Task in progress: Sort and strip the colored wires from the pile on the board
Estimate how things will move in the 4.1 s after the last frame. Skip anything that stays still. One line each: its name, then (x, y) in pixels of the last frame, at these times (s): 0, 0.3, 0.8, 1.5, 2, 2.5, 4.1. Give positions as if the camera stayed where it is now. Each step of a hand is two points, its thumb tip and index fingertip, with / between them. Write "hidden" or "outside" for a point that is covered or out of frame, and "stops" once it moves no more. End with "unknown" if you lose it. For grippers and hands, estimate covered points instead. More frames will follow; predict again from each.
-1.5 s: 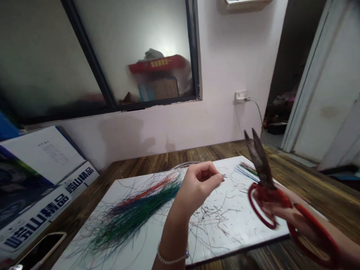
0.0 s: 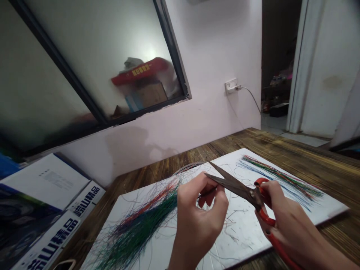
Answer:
red-handled scissors: (256, 197) (256, 198) (253, 200) (252, 205) (252, 208) (254, 209) hidden
small bunch of thin wires: (208, 193) (208, 191) (208, 188) (211, 186) (215, 187) (215, 188) (212, 185)
left hand: (217, 189)/(218, 203) (218, 186)/(221, 199) (219, 182)/(219, 195) (220, 177)/(218, 192) (226, 178)/(225, 192) (227, 180)/(225, 194) (224, 183)/(221, 192)
right hand: (261, 208)/(259, 200) (264, 211)/(259, 202) (256, 207)/(257, 206) (241, 209)/(240, 209) (242, 223)/(243, 216) (245, 226)/(247, 222) unknown

